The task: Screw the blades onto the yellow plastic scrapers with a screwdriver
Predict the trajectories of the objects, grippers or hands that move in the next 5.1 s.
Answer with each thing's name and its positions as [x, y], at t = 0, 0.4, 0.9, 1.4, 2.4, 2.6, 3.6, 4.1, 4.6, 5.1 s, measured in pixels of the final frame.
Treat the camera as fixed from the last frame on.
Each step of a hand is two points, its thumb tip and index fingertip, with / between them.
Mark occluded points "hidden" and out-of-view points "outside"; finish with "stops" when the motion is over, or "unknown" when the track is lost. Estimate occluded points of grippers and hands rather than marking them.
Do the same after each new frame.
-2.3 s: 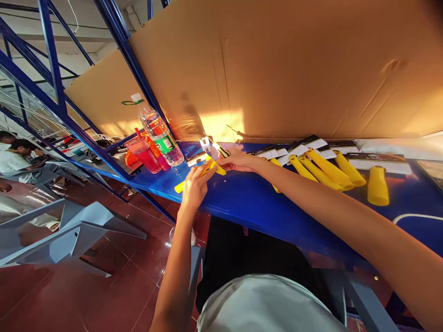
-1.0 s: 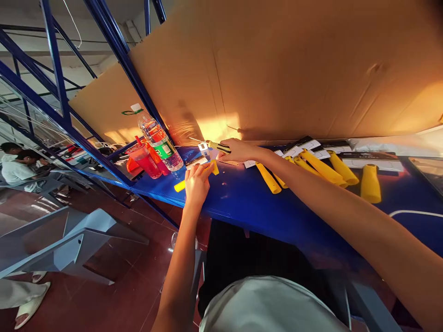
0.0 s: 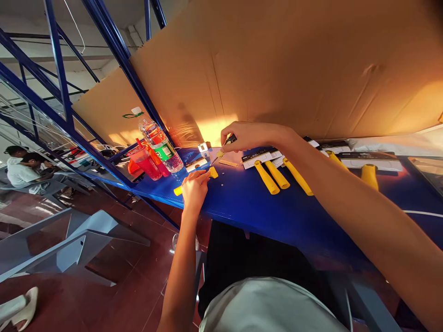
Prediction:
yellow and black screwdriver: [226, 145] [227, 149] [225, 151] [224, 154] [216, 132] [215, 126] [228, 116] [231, 111] [239, 117] [226, 125]
yellow plastic scraper: [194, 183] [196, 181] [195, 182] [195, 182] [193, 178] [195, 172] [193, 179] stops
yellow plastic scraper: [267, 179] [267, 179] [267, 179] [267, 179] [267, 179] [267, 179] [267, 179] [270, 177] [251, 168] [234, 174]
black and white packaging card: [255, 159] [255, 159] [255, 159] [255, 159] [255, 159] [255, 159] [255, 159] [255, 159] [249, 148] [224, 158]
small yellow clamp plate: [213, 172] [217, 173] [216, 173] [217, 173] [205, 164] [205, 159] [226, 160] stops
left hand: [208, 176]/[212, 173] [209, 176]/[214, 172] [208, 176]/[213, 170] [209, 177]/[213, 171] [203, 169]/[204, 170] [205, 164]/[206, 169] unknown
right hand: [223, 156]/[228, 151] [226, 159]/[229, 159] [225, 162]/[229, 160] [226, 166]/[229, 165] [220, 140]/[219, 139] [221, 135]/[223, 135] [234, 125]/[239, 123] [235, 122]/[240, 118] [238, 129]/[253, 128] [231, 148]/[239, 139]

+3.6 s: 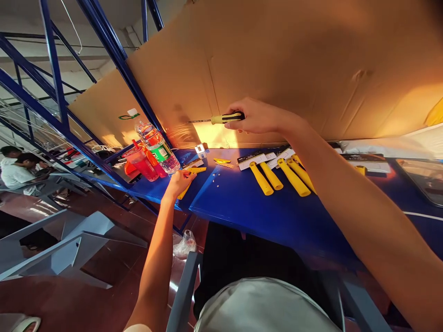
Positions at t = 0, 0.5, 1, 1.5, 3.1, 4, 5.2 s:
yellow and black screwdriver: [221, 119] [224, 114] [233, 120] [220, 128] [233, 102] [226, 141] [229, 150]
yellow plastic scraper: [261, 179] [261, 179] [244, 170] [229, 176] [235, 147] [194, 181] [201, 188]
black and white packaging card: [251, 160] [251, 160] [241, 151] [220, 160] [179, 164] [189, 164] [189, 164]
right hand: [227, 128]/[232, 126] [228, 125]/[234, 121] [232, 131]/[246, 131] [224, 150]/[233, 141] [232, 127]/[243, 118] [217, 150]/[233, 151] [224, 160]/[233, 157]

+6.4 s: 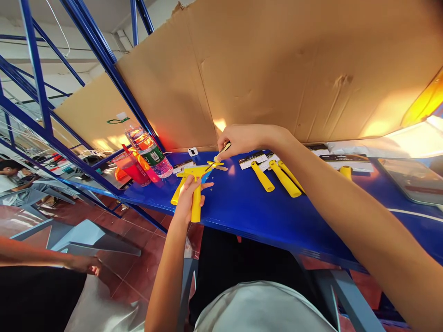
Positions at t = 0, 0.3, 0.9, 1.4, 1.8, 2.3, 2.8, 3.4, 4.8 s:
yellow and black screwdriver: [221, 154] [222, 152] [213, 154] [225, 151] [229, 151] [224, 151] [220, 150] [217, 148] [215, 144]
yellow plastic scraper: [197, 192] [197, 192] [197, 193] [208, 190] [213, 191] [210, 190] [210, 187] [206, 191] [207, 191]
left hand: [204, 179]/[196, 181] [203, 177]/[198, 178] [205, 179]/[199, 175] [216, 176]/[211, 173] [220, 177]/[218, 171] [217, 176]/[212, 173] [215, 174]/[212, 170] [210, 177]/[211, 177] [211, 177]/[213, 181]
right hand: [221, 160]/[227, 159] [221, 161]/[227, 160] [218, 162]/[215, 158] [222, 155]/[226, 149] [222, 152]/[228, 146] [222, 148]/[223, 144] [221, 148]/[216, 146] [211, 145]/[214, 144] [212, 146]/[214, 144]

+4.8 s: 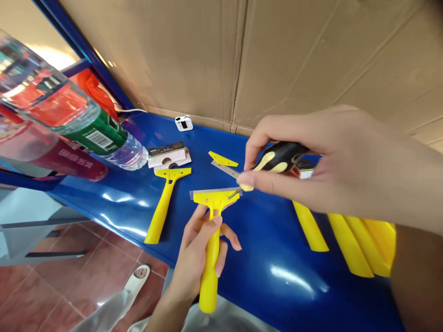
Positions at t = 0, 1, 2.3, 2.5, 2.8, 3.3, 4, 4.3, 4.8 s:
yellow and black screwdriver: [259, 171] [273, 174] [272, 202] [266, 203] [270, 213] [262, 228] [257, 222] [262, 229] [262, 237]
yellow plastic scraper: [213, 242] [217, 239] [216, 251] [210, 252] [209, 256] [219, 266] [221, 269] stops
left hand: [222, 213]/[222, 209] [231, 213]/[219, 192] [239, 231]/[231, 209] [232, 230]/[228, 210] [231, 235]/[230, 215] [251, 255]/[232, 215] [255, 259]/[234, 216] [254, 260]/[232, 218] [258, 257]/[234, 218]
right hand: [250, 177]/[255, 169] [265, 176]/[267, 173] [265, 214]/[260, 194] [274, 219]/[257, 189] [274, 220]/[264, 200] [262, 237]/[260, 217] [259, 229]/[258, 211] [263, 238]/[263, 221] [241, 235]/[270, 229]

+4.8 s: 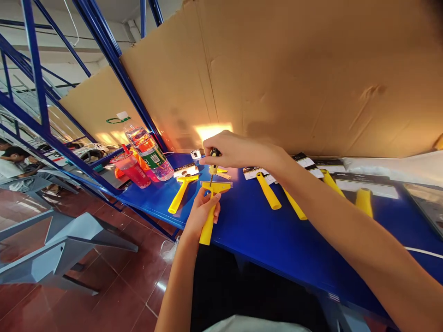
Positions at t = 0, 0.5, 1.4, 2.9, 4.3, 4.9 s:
right hand: [205, 162]/[215, 160] [210, 163]/[220, 165] [214, 168]/[212, 162] [212, 166]/[208, 156] [212, 167]/[210, 158] [213, 170]/[211, 164]

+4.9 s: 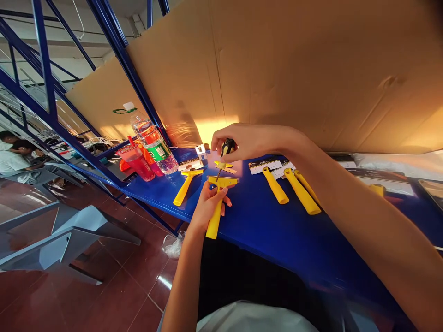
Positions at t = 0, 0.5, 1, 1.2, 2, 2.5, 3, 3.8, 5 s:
yellow and black screwdriver: [224, 155] [225, 156] [243, 146] [250, 142] [255, 162] [258, 165] [260, 159] [244, 156] [257, 157]
yellow plastic scraper: [217, 205] [217, 206] [217, 204] [218, 204] [219, 207] [218, 213] [221, 210] [217, 198] [195, 172]
small yellow clamp plate: hidden hidden [220, 180] [223, 180] [230, 184] [236, 189] [236, 183] [227, 172] [241, 163]
left hand: [232, 187]/[222, 183] [232, 186]/[221, 184] [230, 186]/[221, 181] [230, 188]/[222, 182] [233, 193]/[226, 186] [235, 199]/[229, 187] [238, 196]/[232, 193] [225, 178]/[218, 180] [207, 173]/[209, 168]

